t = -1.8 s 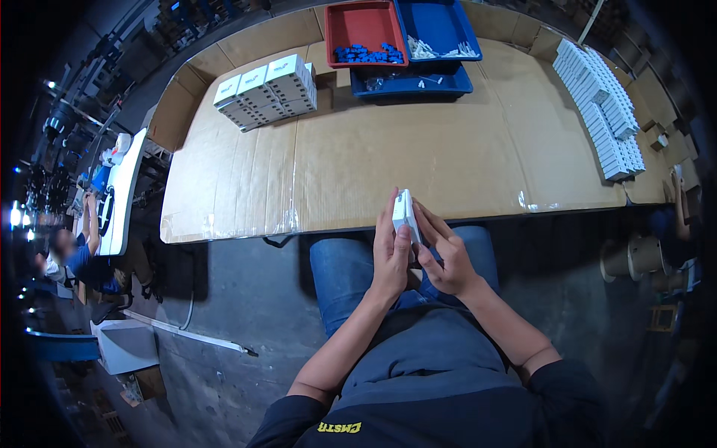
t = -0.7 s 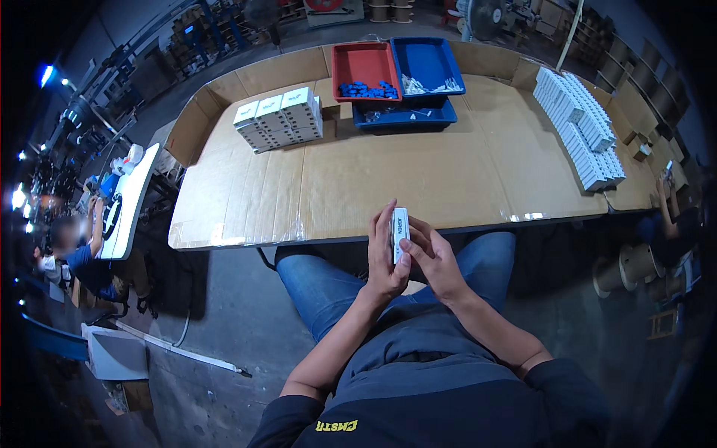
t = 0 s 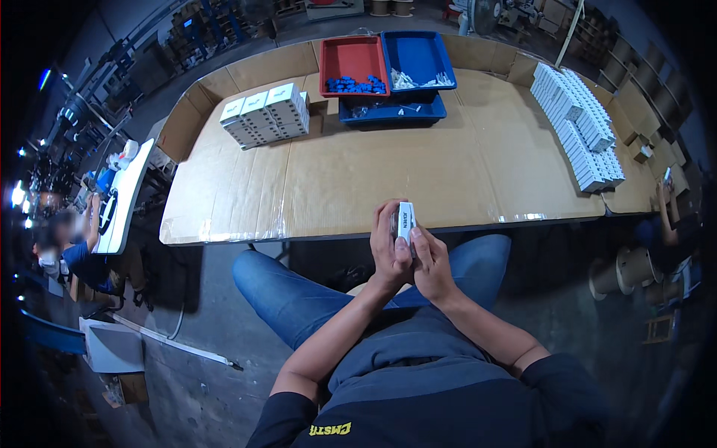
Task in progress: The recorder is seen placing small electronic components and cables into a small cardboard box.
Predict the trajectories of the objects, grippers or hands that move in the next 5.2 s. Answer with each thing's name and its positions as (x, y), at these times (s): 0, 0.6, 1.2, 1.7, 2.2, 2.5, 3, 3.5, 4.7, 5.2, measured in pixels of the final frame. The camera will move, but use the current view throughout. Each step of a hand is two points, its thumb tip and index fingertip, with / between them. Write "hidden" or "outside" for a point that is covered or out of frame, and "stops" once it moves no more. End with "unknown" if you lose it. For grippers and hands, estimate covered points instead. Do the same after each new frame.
white plastic box base: (401, 227) (404, 207) (358, 179) (384, 204) (372, 183) stops
white square box lid: (409, 225) (410, 206) (358, 174) (389, 186) (421, 174) (413, 169) (417, 179) stops
small clear plastic bag: hidden hidden hidden hidden hidden hidden hidden hidden (384, 173) (376, 205)
left hand: (405, 239)/(398, 202) (409, 220)/(402, 190) (343, 158)/(374, 164) (371, 188)/(397, 197) (368, 192)/(356, 173) (374, 202)/(355, 173) (375, 201)/(353, 175) (374, 200)/(351, 174) (361, 189)/(353, 177) (357, 203)/(364, 206)
right hand: (414, 232)/(401, 219) (418, 212)/(406, 214) (358, 201)/(360, 156) (403, 198)/(395, 181) (420, 175)/(426, 162) (412, 176)/(421, 159) (431, 190)/(419, 181) (404, 108)/(412, 107) (398, 169)/(395, 158) (400, 185)/(395, 180)

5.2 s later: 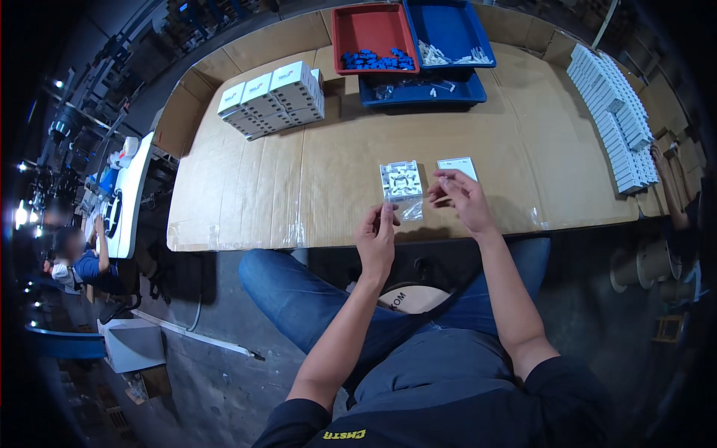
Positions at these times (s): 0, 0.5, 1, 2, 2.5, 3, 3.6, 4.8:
small clear plastic bag: (410, 208) (408, 199) (399, 204) (404, 205) (397, 204) (411, 206) (405, 215) (414, 232)
left hand: (388, 207)/(396, 209) (391, 202)/(396, 201) (396, 206)/(396, 203) (400, 211)/(398, 210) (389, 203)/(396, 204) (395, 206)/(382, 191) (409, 225)/(403, 202) (408, 218)/(422, 225)
right hand: (438, 185)/(432, 177) (423, 194)/(418, 199) (404, 205)/(405, 197) (409, 203)/(405, 197) (412, 205)/(408, 198) (412, 205)/(408, 195) (416, 208)/(416, 201) (414, 215)/(403, 210)

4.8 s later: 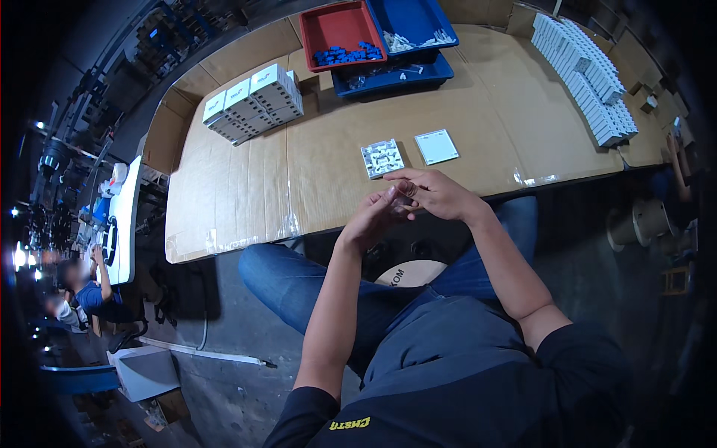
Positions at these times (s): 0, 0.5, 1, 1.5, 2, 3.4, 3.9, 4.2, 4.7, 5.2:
small clear plastic bag: (401, 203) (381, 188) (343, 180) (347, 181) (345, 182) (348, 181) (352, 177) (357, 177) (361, 172) (362, 178)
small white plastic piece: hidden hidden hidden hidden hidden (430, 39) (363, 143) (355, 153) (352, 161) hidden
left hand: (393, 190)/(409, 196) (365, 178)/(388, 181) (324, 171)/(343, 165) (330, 173)/(346, 167) (330, 174)/(347, 168) (333, 171)/(350, 167) (333, 167)/(358, 163) (339, 163)/(362, 163) (344, 163)/(364, 160) (345, 168)/(367, 166)
right hand: (398, 185)/(388, 184) (415, 146)/(411, 144) (440, 42)/(437, 42) (423, 52)/(420, 51) (415, 52)/(419, 47) (425, 37)/(427, 36) (367, 135)/(366, 136) (355, 148)/(356, 147) (350, 155)/(353, 161) (346, 158)/(362, 170)

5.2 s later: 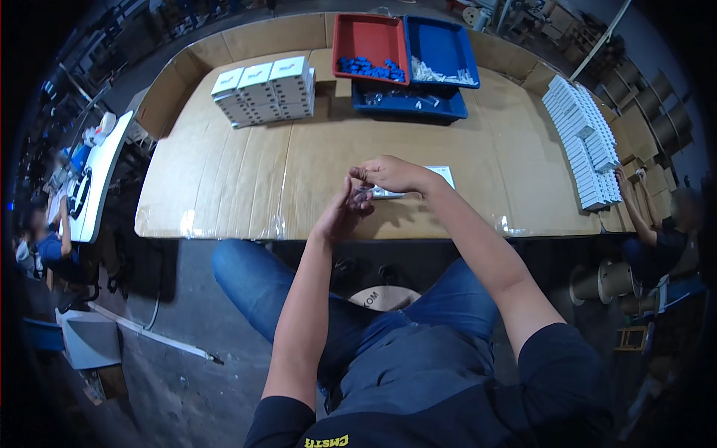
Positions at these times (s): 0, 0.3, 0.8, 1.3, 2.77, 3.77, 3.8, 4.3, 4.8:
small clear plastic bag: (360, 195) (348, 192) (346, 191) (344, 194) (363, 198) (354, 190) (354, 187) (354, 192) (360, 189)
small white plastic piece: hidden hidden (429, 80) (437, 56) hidden hidden hidden hidden hidden
left hand: (345, 181)/(367, 184) (335, 177)/(358, 176) (334, 179)/(356, 175) (335, 179)/(356, 177) (355, 186)/(372, 184) (340, 175)/(360, 179) (339, 175)/(360, 178) (342, 178)/(364, 182) (345, 175)/(366, 179)
right hand: (352, 172)/(362, 187) (415, 104)/(414, 105) (430, 81)/(432, 79) (444, 59)/(444, 56) (362, 187)/(360, 199) (438, 82)/(437, 81) (440, 79)/(438, 78) (435, 81)/(434, 79) (441, 72)/(445, 72)

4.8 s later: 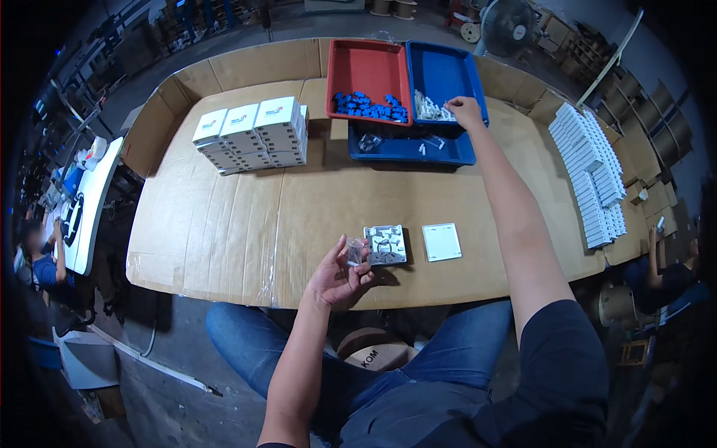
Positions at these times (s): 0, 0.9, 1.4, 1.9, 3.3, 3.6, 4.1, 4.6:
small clear plastic bag: (356, 252) (361, 253) (369, 263) (365, 258) (352, 252) (353, 251) (360, 253) (362, 261)
small metal screw: (445, 108) (402, 213) (366, 252) hidden hidden hidden hidden hidden
small white plastic piece: hidden hidden hidden hidden (445, 107) (438, 130) (402, 229) (363, 255)
left hand: (340, 237)/(363, 242) (346, 240)/(368, 239) (358, 248)/(376, 253) (356, 247)/(371, 249) (335, 240)/(358, 241) (336, 239)/(360, 239) (344, 241)/(368, 240) (350, 246)/(371, 248)
right hand: (443, 107)/(447, 108) (405, 208)/(404, 201) (376, 255)/(370, 251) (363, 253)/(357, 244) (446, 110)/(445, 105) (446, 126)/(440, 122) (407, 228)/(404, 222) (372, 251)/(368, 244)

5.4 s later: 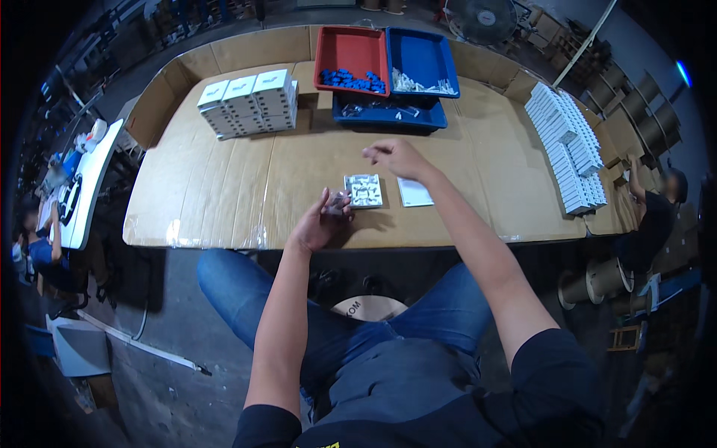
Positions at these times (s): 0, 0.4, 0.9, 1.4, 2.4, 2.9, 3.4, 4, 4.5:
small clear plastic bag: (335, 203) (331, 199) (333, 202) (332, 201) (353, 212) (354, 211) (371, 210) (369, 212) (367, 216)
thin translucent sleeve: hidden hidden (412, 86) (431, 64) (354, 201) (356, 203) hidden hidden hidden
left hand: (321, 190)/(342, 193) (316, 186)/(338, 189) (317, 188)/(339, 191) (318, 189)/(339, 191) (343, 197)/(362, 202) (348, 197)/(367, 205) (363, 205)/(367, 205) (363, 207)/(363, 202) (362, 209)/(360, 201)
right hand: (367, 152)/(367, 156) (426, 90)/(426, 89) (417, 84)/(415, 83) (433, 74)/(427, 72) (364, 201)/(361, 197) (364, 209)/(361, 206) (376, 205)/(379, 189) (380, 206)/(377, 201) (379, 216)/(379, 213)

